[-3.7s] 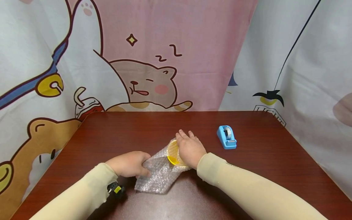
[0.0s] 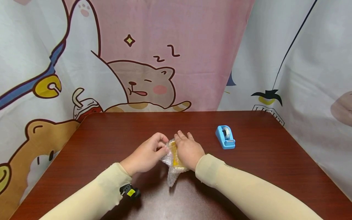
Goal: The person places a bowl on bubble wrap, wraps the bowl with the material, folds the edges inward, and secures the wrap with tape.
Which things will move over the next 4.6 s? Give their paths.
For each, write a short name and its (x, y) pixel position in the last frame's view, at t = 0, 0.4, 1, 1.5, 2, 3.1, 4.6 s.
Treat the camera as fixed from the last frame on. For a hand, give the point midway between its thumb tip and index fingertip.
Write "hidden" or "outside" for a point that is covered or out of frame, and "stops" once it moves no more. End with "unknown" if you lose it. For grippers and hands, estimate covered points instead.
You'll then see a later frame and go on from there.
clear bubble wrap sheet: (173, 164) (174, 163) (175, 162) (177, 160) (179, 159) (181, 159) (184, 159)
left hand: (172, 147) (173, 146) (172, 152) (179, 156) (180, 155) (185, 152) (189, 153)

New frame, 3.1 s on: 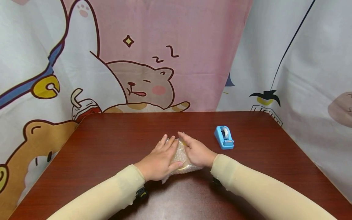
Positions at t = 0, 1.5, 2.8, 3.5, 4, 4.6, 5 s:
right hand: (185, 139) (187, 138) (188, 140) (196, 136) (209, 132) (226, 127) (232, 129)

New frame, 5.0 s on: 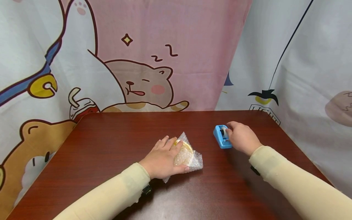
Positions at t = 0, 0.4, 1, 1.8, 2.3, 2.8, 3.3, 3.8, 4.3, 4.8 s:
right hand: (231, 128) (234, 132) (233, 136) (232, 138) stops

